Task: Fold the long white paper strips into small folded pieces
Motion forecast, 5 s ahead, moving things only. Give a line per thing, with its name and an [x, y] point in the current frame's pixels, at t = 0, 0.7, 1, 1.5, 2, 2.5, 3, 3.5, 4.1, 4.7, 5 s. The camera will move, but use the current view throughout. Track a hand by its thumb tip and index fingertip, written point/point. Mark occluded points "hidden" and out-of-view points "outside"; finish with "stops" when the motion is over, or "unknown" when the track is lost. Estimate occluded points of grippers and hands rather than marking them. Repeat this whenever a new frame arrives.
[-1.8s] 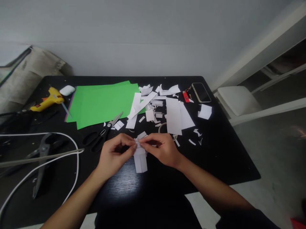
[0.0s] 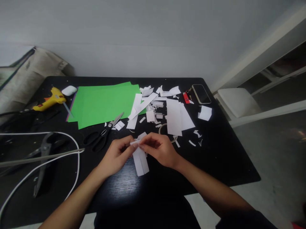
long white paper strip: [140, 159] [137, 157] [137, 158] [138, 158] [140, 156] [140, 155] [140, 152] [141, 148] [139, 145] [137, 145] [138, 140]
left hand: [138, 143]/[133, 154] [134, 139]/[130, 151] [134, 139]/[130, 151] [135, 139]/[131, 151] [137, 139]/[131, 152] [138, 142]/[133, 153] [138, 143]/[134, 153] [138, 143]/[135, 150] [137, 141]/[137, 139] [135, 138]/[135, 137] [139, 141]/[138, 138]
right hand: [139, 147]/[139, 145] [142, 154]/[137, 147] [141, 154]/[137, 146] [142, 152]/[137, 147] [139, 156]/[137, 148] [135, 153]/[139, 148] [136, 154]/[143, 139] [138, 146]/[143, 135] [140, 141]/[147, 134] [140, 148]/[142, 134] [139, 148]/[143, 134]

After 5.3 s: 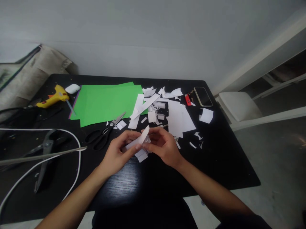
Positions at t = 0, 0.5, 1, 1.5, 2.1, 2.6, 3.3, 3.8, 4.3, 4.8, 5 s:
long white paper strip: [139, 141] [136, 137] [134, 134] [141, 140] [140, 142] [142, 142] [143, 144] [142, 149] stops
small folded white paper piece: hidden [155, 128] [147, 125] stops
left hand: [141, 144]/[141, 136] [139, 141]/[138, 134] [137, 141]/[133, 136] [135, 141]/[134, 138] [138, 145]/[140, 142] [138, 144]/[141, 143] [138, 142]/[138, 146] [142, 145]/[140, 154] [145, 147]/[143, 156] [146, 151]/[143, 157] [147, 154]/[144, 158]
right hand: [142, 147]/[146, 133] [154, 130]/[158, 123] [148, 138]/[148, 131] [144, 142]/[146, 140] [143, 142]/[143, 139] [143, 141]/[145, 138] [146, 137]/[147, 139] [144, 139]/[146, 140] stops

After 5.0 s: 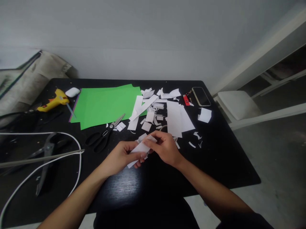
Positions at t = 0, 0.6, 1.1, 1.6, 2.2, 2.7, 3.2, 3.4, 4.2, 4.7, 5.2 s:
long white paper strip: [142, 149] [143, 142] [143, 143] [143, 145] [143, 145] [140, 140] [133, 139] [132, 144] [139, 134] [137, 137] [138, 139]
left hand: [147, 155]/[144, 159] [143, 148]/[142, 142] [142, 150]/[140, 139] [143, 152]/[144, 141] [137, 143]/[137, 147] [138, 143]/[134, 133] [134, 141]/[131, 140] [134, 142]/[134, 143] [137, 140]/[136, 145] [135, 141]/[134, 138] [137, 142]/[136, 137]
right hand: [142, 142]/[144, 142] [146, 136]/[148, 137] [144, 140]/[148, 137] [141, 146]/[146, 137] [139, 155]/[143, 142] [141, 145]/[148, 136] [144, 139]/[151, 126] [144, 139]/[151, 122] [140, 145]/[143, 142] [145, 140]/[145, 137] [143, 142]/[145, 132]

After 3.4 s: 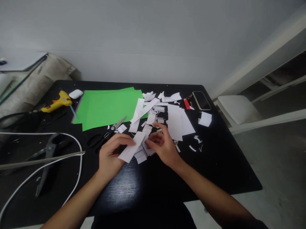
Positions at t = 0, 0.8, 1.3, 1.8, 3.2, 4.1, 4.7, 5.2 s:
long white paper strip: [133, 146] [140, 137] [138, 140] [139, 141] [139, 145] [140, 146] [138, 145] [144, 149]
left hand: [135, 145]/[135, 145] [138, 143]/[137, 147] [136, 143]/[135, 140] [138, 144]/[137, 139] [138, 145]/[140, 143] [138, 147]/[142, 144] [136, 144]/[138, 142] [142, 150]/[142, 140]
right hand: [145, 141]/[152, 125] [141, 148]/[144, 145] [146, 143]/[146, 139] [144, 144]/[146, 134] [144, 143]/[144, 138] [144, 143]/[144, 141] [142, 144]/[144, 143] [144, 145]/[144, 143]

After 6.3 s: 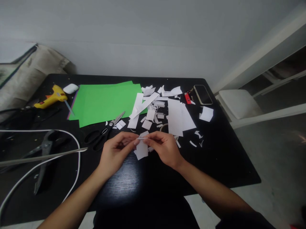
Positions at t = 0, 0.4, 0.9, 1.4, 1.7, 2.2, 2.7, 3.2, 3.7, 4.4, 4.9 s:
left hand: [137, 141]/[138, 138] [138, 140]/[138, 141] [137, 141]/[138, 141] [138, 142]/[138, 141] [139, 141]/[139, 140] [137, 140]/[138, 141] [138, 142]/[140, 143] [137, 142]/[139, 142] [138, 142]/[139, 142] stops

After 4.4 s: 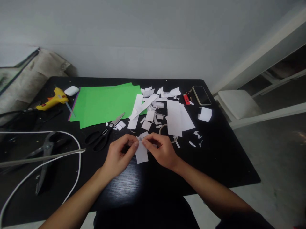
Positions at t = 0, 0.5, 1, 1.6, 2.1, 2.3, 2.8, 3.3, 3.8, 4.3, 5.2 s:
long white paper strip: [142, 152] [141, 153] [142, 154] [139, 151] [140, 151] [139, 151] [140, 147] [142, 146] [137, 145] [126, 132] [129, 138]
left hand: [138, 143]/[138, 145] [139, 143]/[139, 145] [140, 143]/[140, 146] [136, 140]/[135, 144] [135, 140]/[135, 143] [136, 139]/[135, 144] [135, 142]/[139, 134] [135, 143]/[139, 136] [134, 138]/[134, 141] [127, 133]/[127, 131] [126, 132]/[120, 133]
right hand: [142, 142]/[141, 144] [141, 143]/[141, 145] [142, 143]/[142, 145] [144, 141]/[145, 143] [144, 139]/[146, 142] [144, 140]/[146, 142] [145, 136]/[147, 139] [146, 134]/[147, 138] [143, 144]/[142, 139] [165, 130]/[156, 121] [149, 132]/[144, 128]

